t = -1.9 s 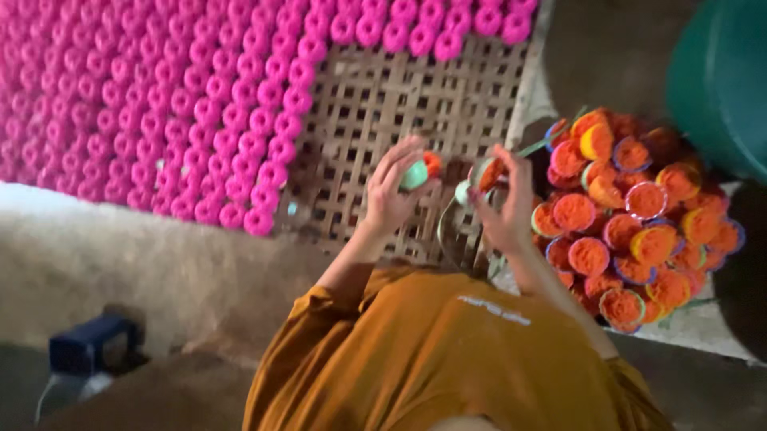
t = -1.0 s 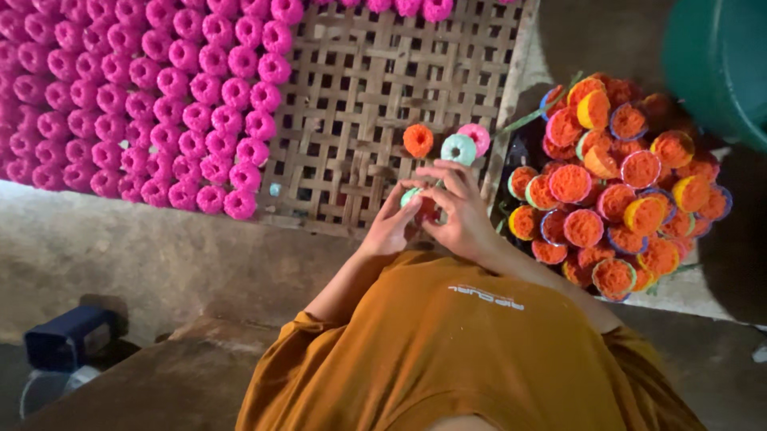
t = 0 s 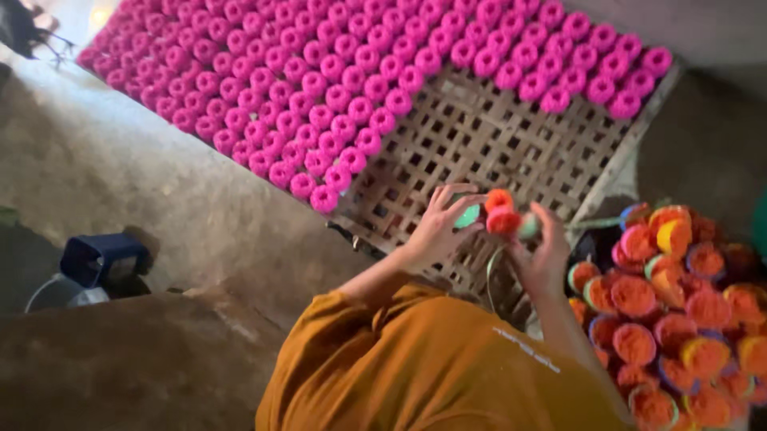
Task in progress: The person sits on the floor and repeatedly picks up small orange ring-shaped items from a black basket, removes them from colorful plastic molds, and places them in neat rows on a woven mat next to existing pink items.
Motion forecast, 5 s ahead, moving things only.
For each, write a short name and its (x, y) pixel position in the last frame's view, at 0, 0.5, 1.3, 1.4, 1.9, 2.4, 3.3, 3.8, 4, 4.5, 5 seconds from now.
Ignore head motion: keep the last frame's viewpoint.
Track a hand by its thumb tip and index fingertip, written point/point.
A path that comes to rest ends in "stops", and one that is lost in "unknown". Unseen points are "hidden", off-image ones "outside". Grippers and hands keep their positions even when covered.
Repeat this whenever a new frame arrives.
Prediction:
stack of plastic molds with green end: (467, 217) (466, 191) (471, 213) (475, 221) (463, 221) (475, 221) (505, 226) (494, 216) (490, 208) (469, 188) (489, 221)
mint green plastic mold: (527, 225) (666, 204) (565, 194) (488, 217) hidden hidden hidden hidden hidden hidden hidden
left hand: (482, 224)/(485, 194) (492, 212)/(469, 165) (470, 202)/(479, 185) (455, 197)/(488, 199) (443, 201)/(464, 194) (484, 223)/(492, 212) (511, 221)/(515, 207) (499, 227)/(508, 205) (508, 227)/(504, 196) (487, 210)/(462, 145) (492, 224)/(500, 206)
right hand: (512, 236)/(537, 205) (630, 218)/(707, 202) (559, 212)/(584, 179) (507, 233)/(518, 193) (495, 241)/(515, 195) (490, 246)/(497, 233) (552, 272)/(579, 232) (521, 243)/(532, 219) (508, 238)/(522, 220) (506, 269)/(512, 226) (536, 252)/(561, 213)

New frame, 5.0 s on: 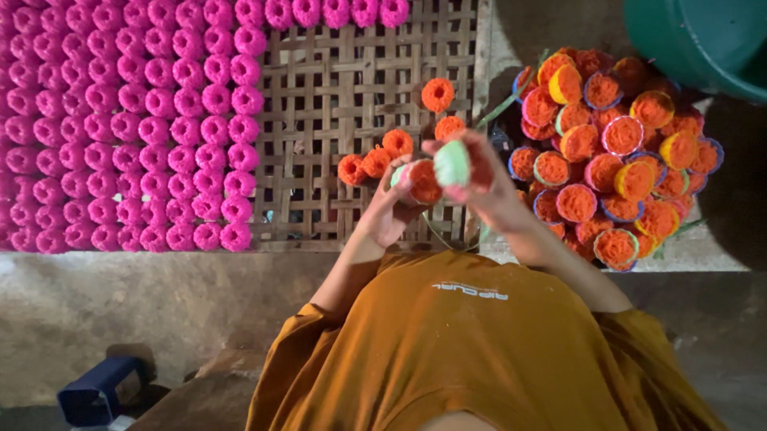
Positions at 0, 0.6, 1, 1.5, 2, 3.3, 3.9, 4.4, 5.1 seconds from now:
stack of plastic molds with green end: (405, 180) (383, 172) (394, 176) (398, 172) (372, 159) (354, 149) (414, 140) (428, 149) (357, 140)
left hand: (406, 182)/(409, 158) (402, 187)/(381, 153) (408, 184)/(385, 146) (410, 184)/(383, 147) (389, 176)/(349, 136) (383, 160)/(328, 128) (427, 154)/(385, 120) (440, 161)/(417, 130) (384, 153)/(330, 122)
right hand: (446, 192)/(450, 142) (428, 184)/(431, 163) (409, 212)/(410, 144) (433, 198)/(423, 183) (534, 111)/(542, 74) (468, 154)/(466, 127) (557, 93)/(566, 76) (470, 150)/(467, 123) (470, 134)/(474, 107)

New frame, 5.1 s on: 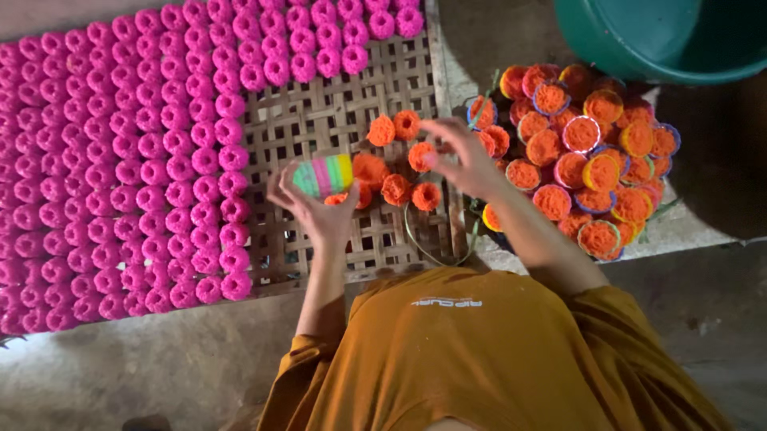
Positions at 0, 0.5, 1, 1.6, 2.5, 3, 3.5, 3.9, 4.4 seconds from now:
stack of plastic molds with green end: (322, 175) (357, 167) (395, 177) (375, 178) (341, 174) (355, 176) (361, 177) (346, 180) (312, 193)
left hand: (351, 182)/(293, 162) (377, 176)/(324, 148) (401, 190)/(381, 167) (405, 192)/(353, 160) (374, 182)/(311, 160) (369, 188)/(340, 158) (388, 190)/(344, 157) (371, 185)/(327, 165) (337, 195)/(288, 182)
right hand: (427, 153)/(427, 128) (467, 156)/(483, 115) (434, 200)/(424, 145) (407, 191)/(404, 175) (400, 171)/(402, 158) (386, 202)/(386, 127) (402, 197)/(390, 181) (395, 185)/(389, 171) (381, 163)/(377, 149)

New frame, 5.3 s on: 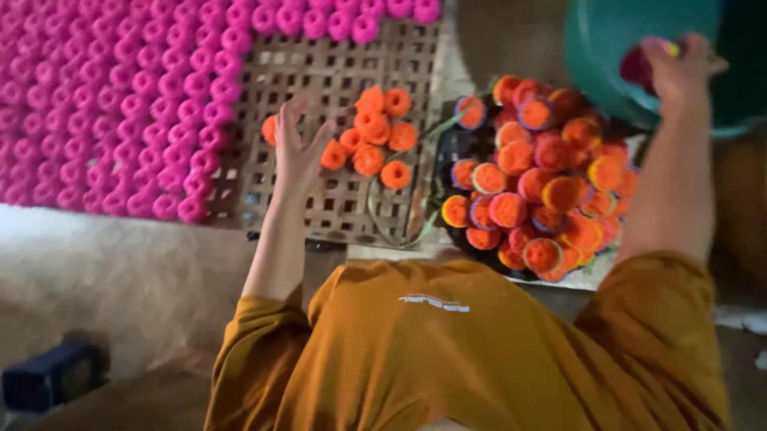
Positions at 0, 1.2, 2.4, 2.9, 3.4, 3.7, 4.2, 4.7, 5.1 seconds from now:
stack of plastic molds with green end: (647, 62) (708, 65) stops
orange ring: (397, 102) (469, 42) (482, 15) stops
orange ring: (370, 102) (439, 37) (454, 12) stops
orange ring: (272, 129) (272, 129) (272, 129) (323, 135) (313, 29) (317, 58) (319, 48) (312, 25) (312, 25)
orange ring: (374, 127) (374, 127) (374, 127) (362, 83) (344, 43) (341, 47) (345, 50) (342, 29) (342, 29)
left hand: (333, 125)/(305, 97) (427, 55)/(440, 35) (381, 51)/(389, 45) (325, 148)/(321, 130) (323, 52)/(320, 29) (321, 59)/(315, 51) (318, 40)/(313, 35) (387, 115)/(389, 111) (430, 120)/(423, 102)
right hand: (650, 43)/(687, 34) (467, 47)/(488, 36) (449, 69)/(454, 61) (373, 108)/(375, 97) (357, 46)/(364, 41) (353, 49)/(364, 42) (351, 49)/(357, 42) (434, 85)/(430, 83) (426, 153)/(435, 138)

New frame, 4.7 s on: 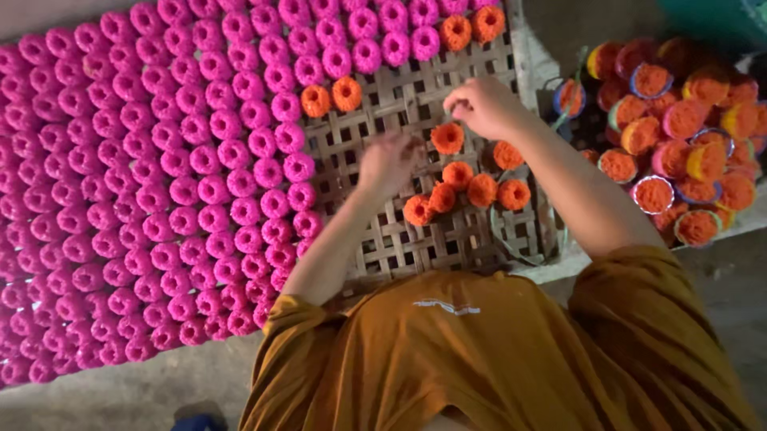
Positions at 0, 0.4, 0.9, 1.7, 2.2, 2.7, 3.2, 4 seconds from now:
orange ring: (447, 139) (456, 138) (384, 89) (378, 74) stops
orange ring: (458, 175) (460, 177) (425, 89) (404, 66) stops
orange ring: (418, 210) (418, 210) (418, 210) (419, 209) (442, 55) (454, 48) (433, 60) (433, 60)
orange ring: (442, 198) (442, 198) (442, 198) (438, 202) (469, 58) (477, 43) (462, 52) (462, 52)
orange ring: (508, 154) (508, 154) (508, 154) (508, 154) (508, 154) (508, 154) (527, 67) (487, 48)
orange ring: (482, 190) (482, 190) (482, 190) (482, 190) (482, 190) (482, 190) (472, 178) (345, 148)
orange ring: (514, 194) (514, 194) (514, 194) (514, 194) (514, 194) (514, 194) (514, 194) (497, 184)
left hand: (414, 155)/(414, 149) (460, 143)/(447, 127) (379, 87)/(368, 75) (412, 219)/(405, 200) (428, 69)/(419, 55) (429, 57)/(423, 44) (462, 188)/(455, 165) (348, 156)/(345, 147)
right hand: (454, 112)/(449, 109) (464, 179)/(470, 161) (431, 84)/(437, 70) (443, 208)/(426, 191) (468, 53)/(482, 41) (467, 61)/(481, 42) (509, 82)/(515, 58) (491, 200)/(498, 179)

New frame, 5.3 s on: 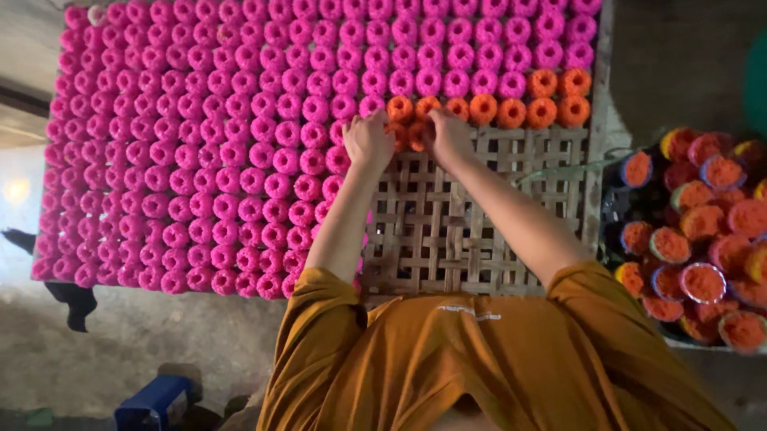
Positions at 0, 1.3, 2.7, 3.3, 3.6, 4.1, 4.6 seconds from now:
orange ring: (395, 135) (425, 115) stops
orange ring: (419, 135) (470, 108) stops
blue plastic mold: (636, 169) (500, 176) (490, 195) (510, 197) (491, 184) (489, 179) (483, 199)
pale green plastic mold: hidden (652, 187) (652, 187) (616, 197) (598, 191) (576, 191) (523, 197)
left hand: (390, 131)/(385, 122) (487, 176)/(500, 163) (486, 211)/(490, 183) (510, 221)/(518, 190) (487, 200)/(505, 173) (499, 189)/(491, 166) (496, 208)/(495, 186)
right hand: (422, 125)/(426, 117) (496, 187)/(502, 174) (547, 198)/(563, 177) (570, 205)/(608, 183) (554, 207)/(591, 176) (534, 212)/(570, 175) (504, 216)/(509, 202)

